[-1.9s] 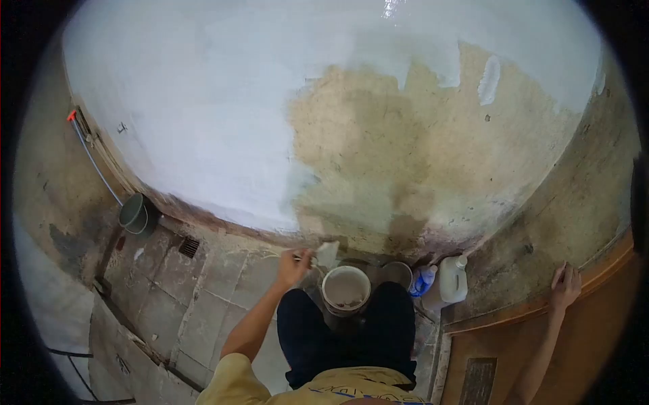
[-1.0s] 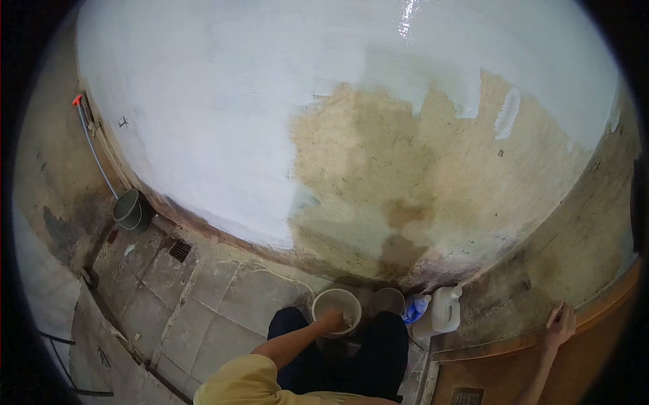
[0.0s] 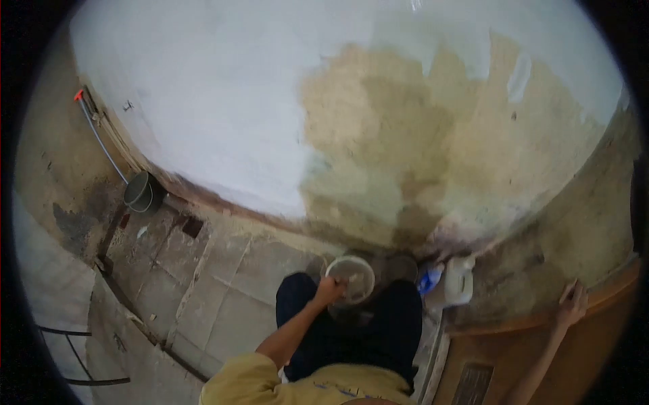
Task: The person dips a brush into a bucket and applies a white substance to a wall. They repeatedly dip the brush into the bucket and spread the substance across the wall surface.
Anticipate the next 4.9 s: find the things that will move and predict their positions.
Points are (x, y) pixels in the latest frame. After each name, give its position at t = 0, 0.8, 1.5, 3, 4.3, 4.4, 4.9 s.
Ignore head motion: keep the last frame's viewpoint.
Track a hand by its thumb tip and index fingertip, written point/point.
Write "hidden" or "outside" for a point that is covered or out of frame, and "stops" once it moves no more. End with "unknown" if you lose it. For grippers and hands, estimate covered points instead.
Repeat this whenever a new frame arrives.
paint-covered flat brush: (350, 282) (349, 259) (448, 77) (523, 54) (509, 54) (508, 52) (489, 46)
left hand: (348, 277)/(340, 285) (317, 259)/(321, 262) (394, 81)/(398, 93) (517, 55)/(503, 65) (510, 58)/(498, 61) (507, 54)/(493, 60) (488, 37)/(471, 39)

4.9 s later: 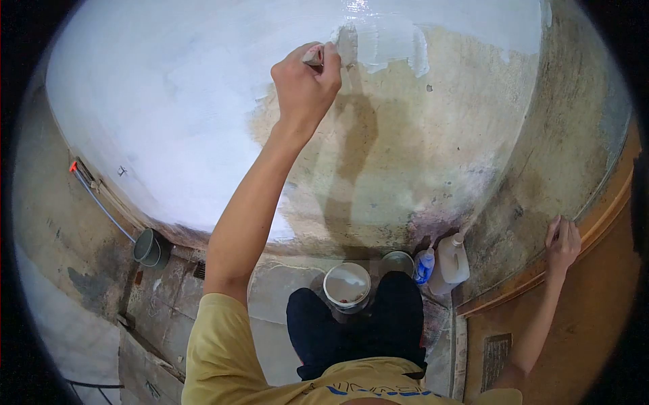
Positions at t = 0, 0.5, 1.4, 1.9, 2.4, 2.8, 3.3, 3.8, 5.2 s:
paint-covered flat brush: (341, 48) (304, 54) (238, 73) (204, 95) (246, 54) (250, 54) (288, 57) (243, 62) (256, 156)
left hand: (333, 42)/(327, 50) (290, 51)/(289, 55) (221, 73)/(224, 78) (186, 101)/(189, 102) (207, 66)/(218, 65) (231, 62)/(236, 66) (291, 70)/(284, 57) (215, 70)/(221, 73) (238, 186)/(247, 176)

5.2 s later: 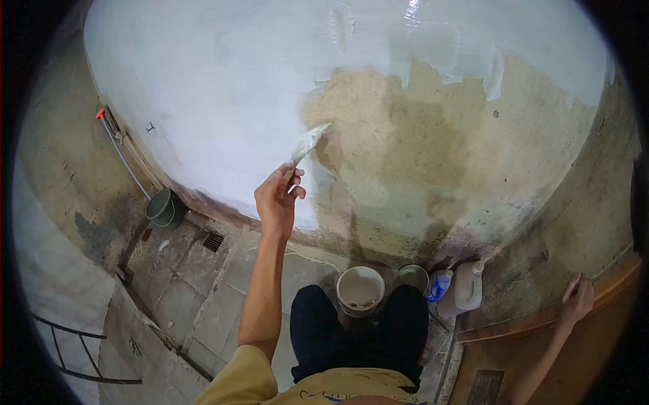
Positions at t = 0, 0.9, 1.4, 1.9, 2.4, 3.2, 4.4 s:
paint-covered flat brush: (308, 142) (322, 33) (340, 29) (300, 42) (302, 35) (357, 199) (346, 289)
left hand: (283, 170)/(294, 161) (300, 42)/(278, 55) (326, 38)/(312, 35) (287, 65)/(269, 78) (287, 57)/(276, 73) (343, 218)/(336, 211) (336, 288)/(328, 294)
right hand: (582, 271)/(583, 271) (583, 273)/(585, 272) (585, 270)/(588, 267) (584, 269)/(586, 270) (583, 268)/(584, 270) (582, 268)/(584, 270) (385, 284)/(388, 287)

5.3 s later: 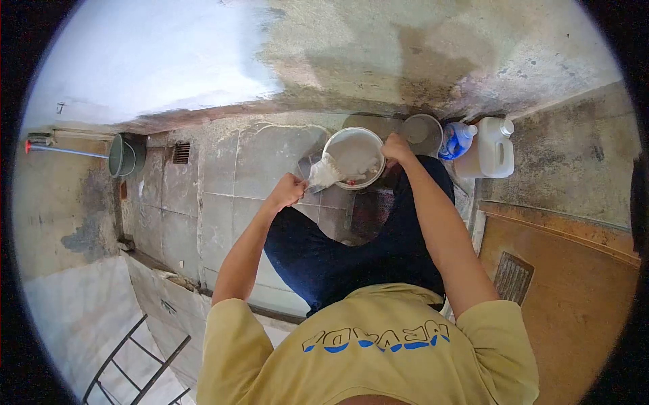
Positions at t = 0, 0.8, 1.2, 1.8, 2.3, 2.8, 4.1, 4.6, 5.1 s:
paint-covered flat brush: (322, 173) (309, 163) (325, 170) (315, 179) (309, 161) (353, 164) (362, 141) outside hidden
left hand: (308, 180)/(302, 193) (295, 179)/(290, 184) (313, 181)/(307, 181) (298, 191)/(294, 191) (292, 175)/(288, 171) (353, 148)/(349, 148) (337, 121)/(343, 113) (314, 13)/(307, 8) unknown
right hand: (383, 147)/(386, 150) (382, 146)/(384, 150) (383, 148)/(384, 150) (383, 149)/(384, 150) (381, 152)/(380, 150) (379, 153)/(378, 149) (428, 121)/(430, 111) (572, 194)/(582, 186) (592, 205)/(602, 203)

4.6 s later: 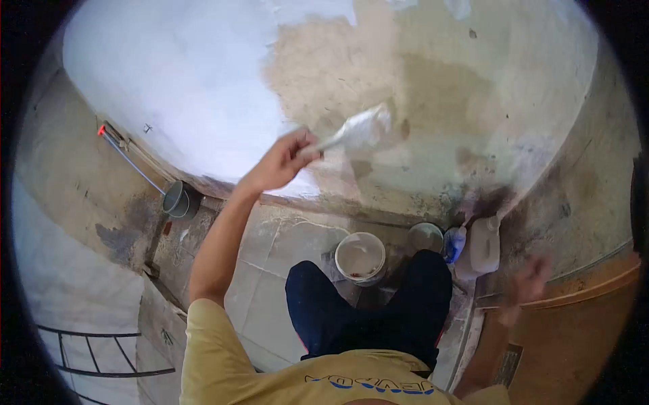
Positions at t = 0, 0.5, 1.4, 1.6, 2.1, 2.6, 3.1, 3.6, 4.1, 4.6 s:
paint-covered flat brush: (358, 129) outside outside outside (220, 21) (228, 31) outside outside outside outside
left hand: (318, 152)/(316, 149) (283, 18)/outside (222, 15)/(223, 2) (222, 16)/(223, 2) (192, 46)/(193, 34) (200, 53)/(201, 41) (219, 10)/(218, 1) (187, 6)/outside (170, 12)/outside outside
right hand: (534, 257)/(546, 246) (564, 259)/(573, 252) (561, 258)/(567, 252) stops

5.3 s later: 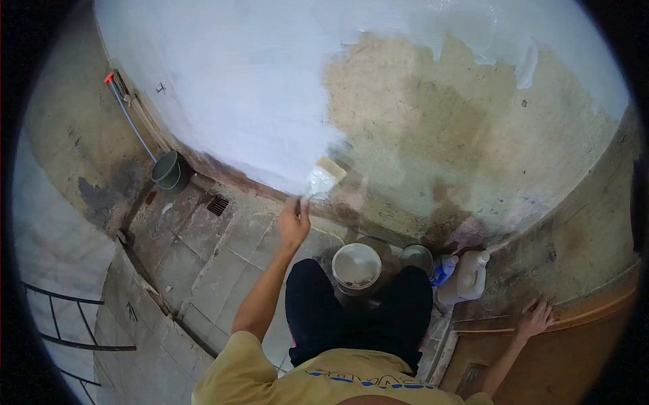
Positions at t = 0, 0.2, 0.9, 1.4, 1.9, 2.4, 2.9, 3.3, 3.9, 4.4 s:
paint-covered flat brush: (322, 179) (337, 151) (354, 31) (321, 25) (279, 24) (277, 235) (250, 275) (318, 251) (359, 277) (353, 281)
left hand: (303, 199)/(300, 195) (312, 171)/(309, 164) (313, 34)/(312, 29) (277, 36)/(277, 28) (244, 37)/(243, 34) (276, 259)/(271, 259) (254, 294)/(250, 299) (308, 263)/(299, 260) (355, 268)/(353, 268) (356, 269)/(354, 268)
right hand: (539, 295)/(545, 292) (540, 295)/(546, 291) (539, 294)/(545, 291) (540, 294)/(544, 292) (539, 294)/(545, 292) (379, 238)/(378, 228) (331, 270)/(332, 257) (407, 231)/(415, 223) (515, 298)/(525, 302) (556, 296)/(564, 293)

